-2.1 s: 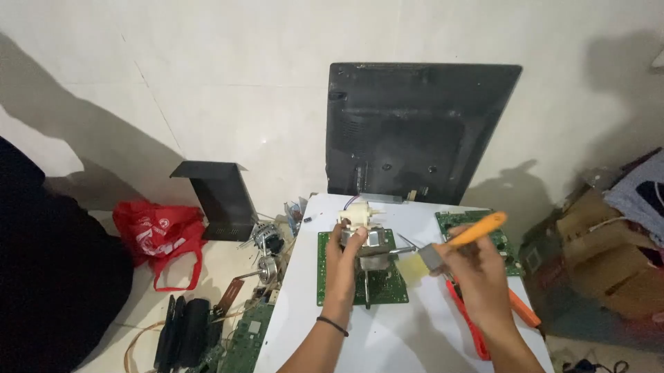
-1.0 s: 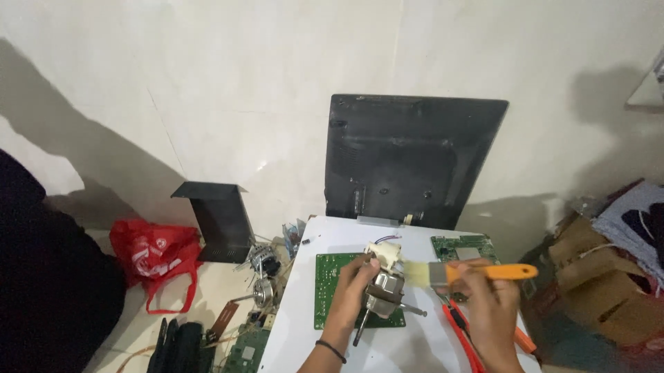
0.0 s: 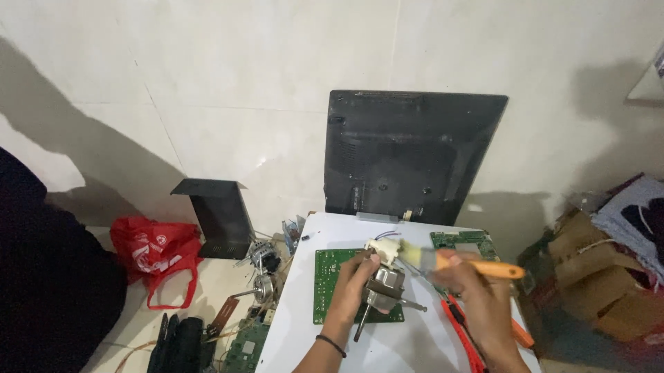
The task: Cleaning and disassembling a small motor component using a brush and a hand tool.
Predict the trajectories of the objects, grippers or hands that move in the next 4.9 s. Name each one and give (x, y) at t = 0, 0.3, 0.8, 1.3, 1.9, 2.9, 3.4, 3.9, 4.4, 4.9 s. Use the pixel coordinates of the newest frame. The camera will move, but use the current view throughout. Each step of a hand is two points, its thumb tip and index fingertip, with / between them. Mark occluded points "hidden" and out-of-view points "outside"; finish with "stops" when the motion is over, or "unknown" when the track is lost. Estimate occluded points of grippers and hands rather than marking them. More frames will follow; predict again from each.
small metal motor with white plastic gearbox: (385, 278) (383, 275) (387, 277) (387, 272) (390, 272) (366, 263) (364, 263) (361, 261) (351, 256) (348, 248)
paintbrush with orange handle: (459, 263) (458, 274) (464, 267) (463, 268) (470, 267) (450, 265) (446, 274) (443, 278) (423, 298) (405, 305)
left hand: (375, 260)/(378, 256) (376, 258)/(380, 256) (384, 263)/(374, 255) (391, 265)/(373, 251) (398, 268)/(381, 253) (349, 257)/(340, 246) (346, 256)/(336, 248) (346, 254)/(333, 246) (329, 256)/(324, 243) (322, 245)/(337, 228)
right hand: (455, 262)/(439, 255) (469, 269)/(460, 266) (476, 260)/(469, 256) (460, 272)/(458, 259) (483, 261)/(463, 260) (450, 260)/(437, 257) (451, 267)/(446, 268) (462, 263)/(445, 266) (419, 273)/(416, 305) (403, 284)/(407, 303)

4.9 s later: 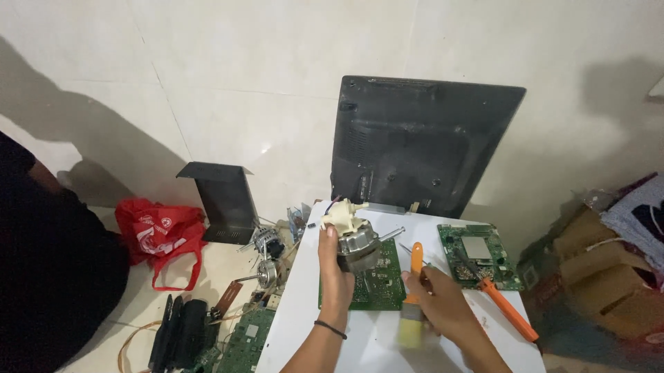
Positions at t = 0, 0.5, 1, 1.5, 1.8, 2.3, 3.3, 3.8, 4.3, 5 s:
small metal motor with white plastic gearbox: (354, 237) (358, 245) (363, 259) (365, 260) (368, 252) (380, 260) (363, 249) (342, 237) (344, 240) (347, 240)
paintbrush with orange handle: (414, 295) (399, 287) (405, 262) (405, 262) (405, 262) (405, 262) (405, 262) (405, 262) (376, 273) (368, 272)
screwdriver with green handle: (425, 263) (425, 263) (425, 263) (425, 263) (425, 263) (425, 263) (425, 263) (425, 263) (425, 263) (412, 263)
left hand: (328, 233)/(343, 216) (335, 235)/(347, 217) (336, 245)/(351, 227) (342, 246)/(347, 229) (343, 231)/(358, 225) (362, 232)/(393, 255) (367, 248)/(349, 228) (334, 234)/(336, 218) (332, 235)/(329, 225) (338, 234)/(328, 231)
right hand: (408, 275)/(410, 295) (401, 275)/(401, 290) (403, 287)/(407, 263) (421, 256)/(403, 261) (410, 281)/(400, 269) (427, 273)/(419, 271) (394, 297)/(391, 278) (425, 273)/(417, 260) (386, 283)/(385, 275) (416, 292)/(410, 275)

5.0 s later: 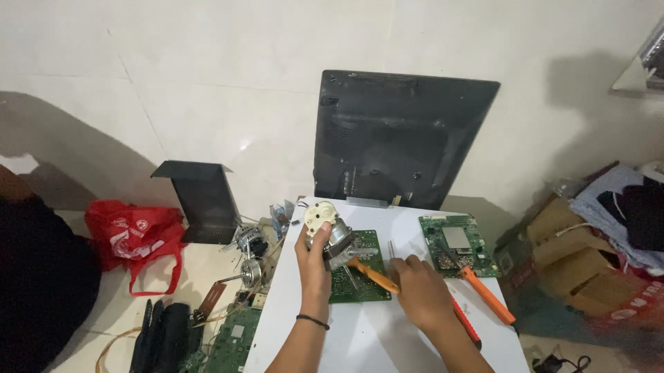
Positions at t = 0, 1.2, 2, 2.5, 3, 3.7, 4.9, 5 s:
screwdriver with green handle: (392, 254) (344, 275) (345, 274) (348, 275) (349, 274) (347, 272) (370, 268) (371, 269)
left hand: (321, 228)/(311, 226) (314, 221)/(309, 220) (312, 221)/(327, 221) (314, 219)/(331, 221) (326, 222)/(333, 231) (329, 223)/(324, 229) (332, 230)/(316, 228) (332, 231)/(325, 227)
right hand: (400, 282)/(394, 266) (372, 279)/(357, 286) (368, 281)/(349, 290) (373, 276)/(353, 286) (369, 278)/(353, 293) (367, 291)/(364, 278) (380, 283)/(377, 263) (381, 287)/(379, 269)

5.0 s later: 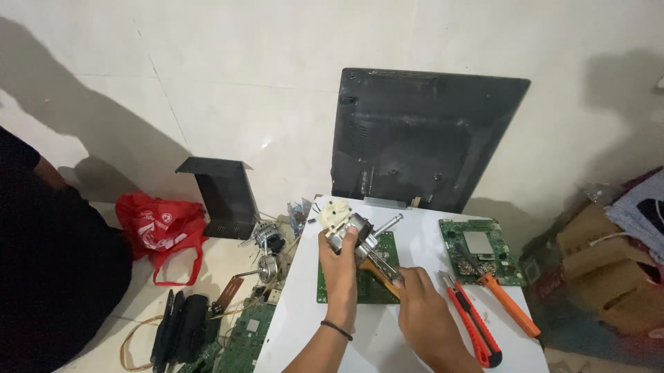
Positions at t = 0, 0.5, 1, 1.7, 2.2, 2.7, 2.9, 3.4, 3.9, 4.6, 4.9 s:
small metal motor with white plastic gearbox: (349, 228) (349, 231) (345, 231) (346, 233) (347, 231) (347, 232) (353, 234) (365, 240) (363, 241) (352, 237) (348, 235)
screwdriver with green handle: (395, 274) (401, 274) (392, 271) (393, 271) (395, 275) (392, 275) (395, 277) (419, 274) (414, 258) (399, 293) (393, 307)
left hand: (351, 231)/(343, 227) (353, 233)/(338, 229) (350, 231)/(335, 229) (347, 233)/(335, 230) (350, 231)/(335, 229) (348, 230)/(329, 233) (350, 231)/(329, 232) (362, 233)/(344, 232) (363, 235)/(338, 232) (346, 233)/(347, 227) (341, 231)/(342, 226)
right hand: (400, 290)/(398, 271) (407, 287)/(408, 272) (393, 284)/(397, 260) (399, 282)/(401, 260) (399, 291)/(403, 278) (390, 285)/(394, 270) (397, 291)/(400, 282) (396, 277)/(414, 243) (421, 269)/(414, 245) (414, 294)/(407, 291) (391, 317)/(393, 307)

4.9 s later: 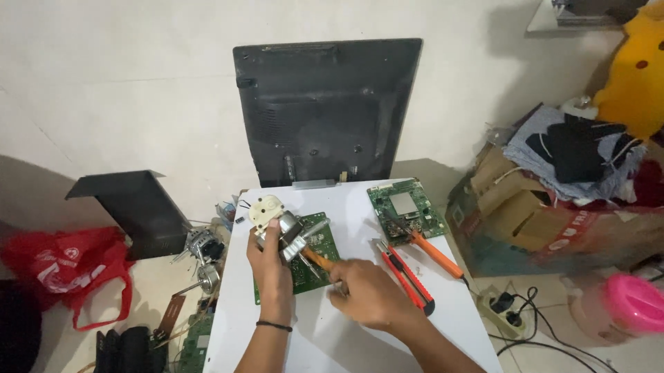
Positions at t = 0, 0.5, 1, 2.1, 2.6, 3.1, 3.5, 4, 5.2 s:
small metal motor with white plastic gearbox: (280, 227) (295, 227) (302, 231) (300, 230) (299, 229) (298, 229) (297, 231) (297, 230) (307, 230)
screwdriver with green handle: (338, 286) (325, 308) stops
soldering iron with orange handle: (426, 247) (426, 247) (426, 247) (420, 238) (411, 226) (422, 211) (415, 195) (415, 203) (409, 207)
left hand: (270, 224)/(273, 219) (292, 223)/(272, 223) (311, 230)/(300, 224) (299, 223)/(281, 224) (296, 220)/(285, 226) (295, 220)/(283, 226) (294, 221)/(279, 227) (292, 219)/(276, 227) (320, 227)/(300, 224)
right hand: (336, 297)/(338, 286) (336, 278)/(347, 279) (317, 258)/(317, 237) (421, 250)/(427, 233) (414, 236)/(418, 226) (428, 224)/(427, 217) (425, 205)/(422, 200) (420, 215)/(424, 207) (326, 254)/(324, 244)

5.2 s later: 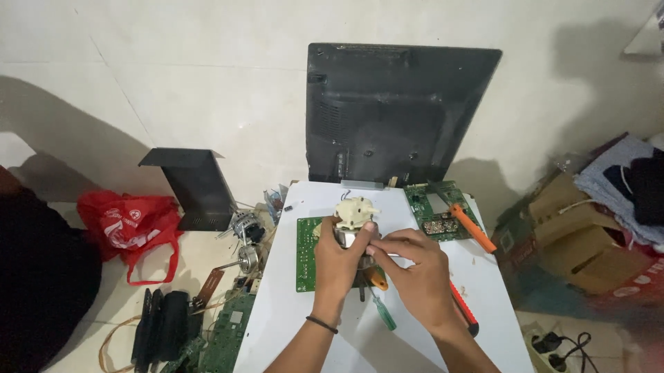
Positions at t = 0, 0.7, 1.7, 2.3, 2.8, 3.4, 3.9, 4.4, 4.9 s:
small metal motor with white plastic gearbox: (356, 228) (341, 223) (297, 219) (292, 219) (303, 220) (337, 224) (326, 221) (327, 223) (344, 231)
paintbrush with orange handle: (371, 274) (371, 274) (341, 231) (340, 213) (400, 213) (385, 232) stops
screwdriver with green handle: (381, 307) (381, 307) (381, 307) (381, 307) (381, 307) (381, 307) (360, 299) (386, 277) (379, 273)
green circuit board with solder side up: (338, 254) (338, 254) (339, 233) (335, 212) stops
left hand: (370, 227)/(348, 221) (333, 214)/(319, 217) (274, 218)/(291, 213) (263, 212)/(283, 220) (279, 207)/(295, 216) (322, 216)/(321, 214) (310, 215)/(322, 208) (316, 215)/(324, 217) (339, 224)/(333, 226)
right hand: (373, 255)/(373, 244) (405, 266)/(400, 258) (344, 268)/(347, 259) (355, 240)/(346, 230) (415, 231)/(408, 225) (398, 250)/(398, 251) (368, 306)/(366, 289) (370, 271)/(372, 254) (363, 268)/(368, 260)

